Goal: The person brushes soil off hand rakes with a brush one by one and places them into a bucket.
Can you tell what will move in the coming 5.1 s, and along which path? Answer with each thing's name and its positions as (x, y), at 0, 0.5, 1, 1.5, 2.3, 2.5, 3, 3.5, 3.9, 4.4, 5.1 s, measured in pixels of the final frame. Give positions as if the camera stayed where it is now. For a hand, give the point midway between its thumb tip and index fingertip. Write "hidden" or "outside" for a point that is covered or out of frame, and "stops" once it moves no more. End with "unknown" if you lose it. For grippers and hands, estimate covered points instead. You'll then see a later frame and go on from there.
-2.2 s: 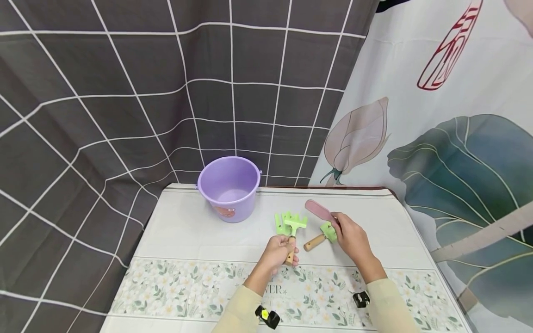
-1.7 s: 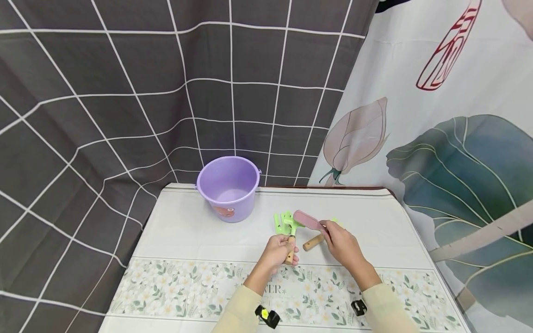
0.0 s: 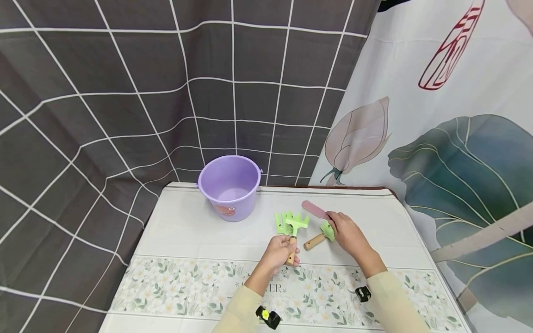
pink brush: (320, 213) (304, 219) (303, 218) (302, 220) (321, 213) (324, 214) (326, 217) (326, 216) (325, 217) (318, 221) (313, 231)
green T-shaped hand rake with wooden handle: (294, 236) (296, 236) (297, 236) (297, 236) (295, 237) (292, 235) (283, 235) (278, 232) (277, 230) (277, 230) (286, 230)
left hand: (298, 242) (300, 241) (301, 243) (302, 242) (299, 244) (297, 243) (289, 237) (282, 232) (282, 234) (283, 238) (292, 237)
right hand: (331, 218) (316, 223) (317, 221) (316, 222) (333, 218) (337, 221) (340, 223) (340, 223) (339, 224) (332, 227) (328, 235)

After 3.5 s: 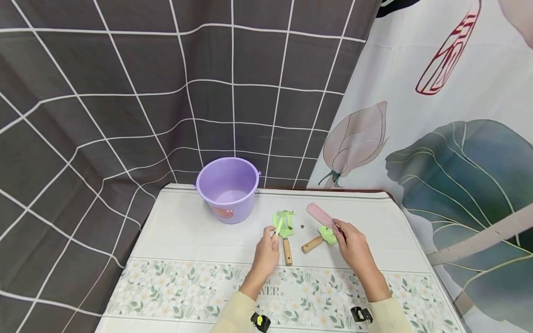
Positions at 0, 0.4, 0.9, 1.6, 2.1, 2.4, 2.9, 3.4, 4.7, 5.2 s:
pink brush: (324, 218) (323, 219) (316, 223) (311, 233) (307, 224) (308, 222) (311, 216) (319, 212) (320, 213) (317, 219)
green T-shaped hand rake with wooden handle: (276, 234) (275, 233) (275, 232) (284, 232) (282, 235) (284, 235) (286, 235) (287, 236) stops
left hand: (280, 234) (280, 236) (281, 241) (290, 240) (292, 241) (293, 241) (293, 242) stops
right hand: (338, 226) (337, 227) (330, 230) (326, 238) (320, 229) (322, 226) (325, 221) (331, 218) (334, 218) (333, 223)

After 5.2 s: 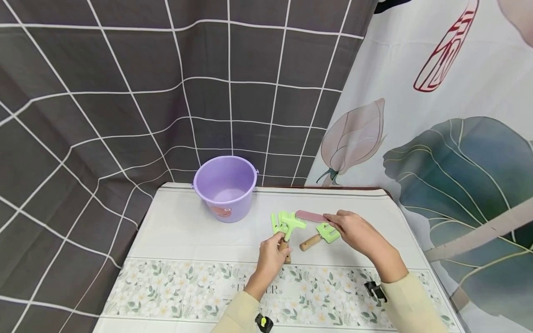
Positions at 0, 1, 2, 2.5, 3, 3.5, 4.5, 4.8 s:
pink brush: (316, 217) (317, 213) (308, 217) (308, 214) (300, 216) (308, 214) (330, 222) (335, 225)
green T-shaped hand rake with wooden handle: (286, 238) (287, 237) (288, 237) (290, 238) (289, 239) (289, 238) (273, 225) (261, 218)
left hand: (293, 245) (294, 245) (295, 244) (297, 246) (298, 247) (297, 246) (281, 232) (269, 224)
right hand: (331, 222) (332, 218) (322, 222) (321, 219) (315, 220) (321, 219) (344, 229) (349, 233)

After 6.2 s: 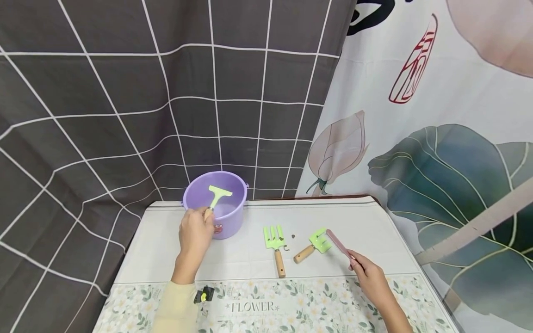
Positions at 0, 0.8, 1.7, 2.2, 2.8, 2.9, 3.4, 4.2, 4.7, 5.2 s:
pink brush: (340, 245) (332, 258) (331, 268) (329, 265) (332, 268) (332, 268) (340, 270) (339, 263) stops
green T-shaped hand rake with wooden handle: (212, 206) (216, 205) (214, 213) (215, 212) (223, 206) stops
left hand: (212, 213) (211, 206) (212, 205) (217, 204) (215, 195) (213, 197) (206, 226) (239, 255) (265, 260) (273, 265)
right hand: (354, 256) (345, 268) (346, 280) (344, 278) (347, 280) (348, 281) (357, 284) (354, 276) stops

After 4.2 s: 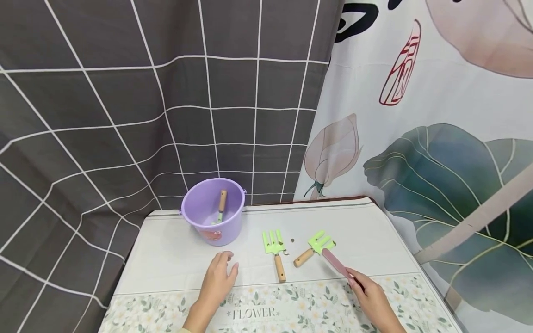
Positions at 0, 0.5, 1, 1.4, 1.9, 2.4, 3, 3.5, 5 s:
pink brush: (338, 265) (336, 265) (334, 265) (335, 265) (333, 265) (330, 264) (328, 265) (327, 265) (305, 241)
green hand fork with wooden handle: (277, 254) (277, 254) (277, 254) (277, 254) (276, 254) (277, 254) (274, 254) (273, 253) (279, 241)
left hand: (238, 261) (264, 265) (272, 269) (277, 269) (282, 266) (281, 266) (279, 266) (276, 265) (286, 254)
right hand: (353, 277) (351, 276) (349, 276) (350, 276) (348, 275) (344, 274) (342, 274) (341, 273) (318, 245)

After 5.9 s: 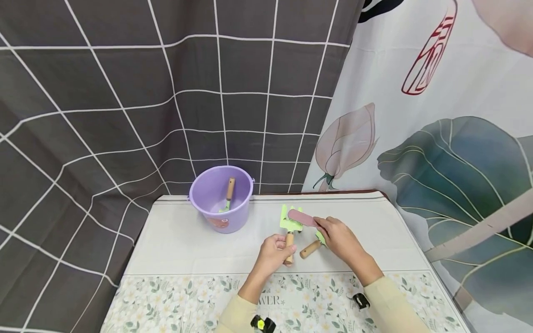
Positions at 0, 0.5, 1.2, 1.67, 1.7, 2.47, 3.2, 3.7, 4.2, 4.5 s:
pink brush: (306, 220) (313, 212) (309, 226) (312, 219) (313, 218) (318, 215) (312, 217) (318, 209) (313, 224) (313, 227)
right hand: (319, 224) (326, 218) (321, 230) (324, 224) (325, 223) (331, 221) (324, 221) (330, 213) (326, 228) (326, 231)

